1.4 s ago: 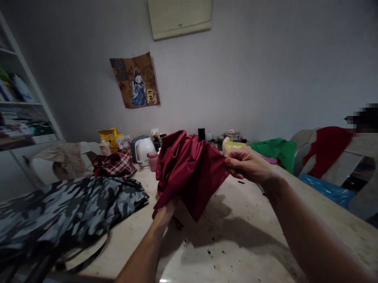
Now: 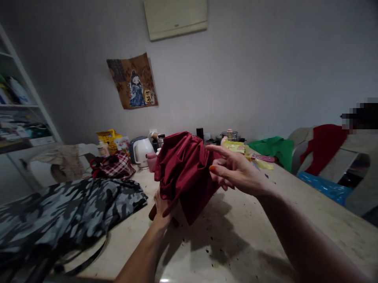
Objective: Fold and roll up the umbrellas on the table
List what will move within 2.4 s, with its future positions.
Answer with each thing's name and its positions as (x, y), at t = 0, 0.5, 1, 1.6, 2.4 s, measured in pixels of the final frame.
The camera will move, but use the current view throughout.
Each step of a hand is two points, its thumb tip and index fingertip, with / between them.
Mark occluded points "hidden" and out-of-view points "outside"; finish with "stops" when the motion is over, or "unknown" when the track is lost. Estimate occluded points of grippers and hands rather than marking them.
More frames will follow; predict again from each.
right hand: (209, 168)/(203, 150) (208, 167)/(207, 147) (209, 173)/(215, 175) (209, 160)/(218, 169) (216, 158)/(209, 160)

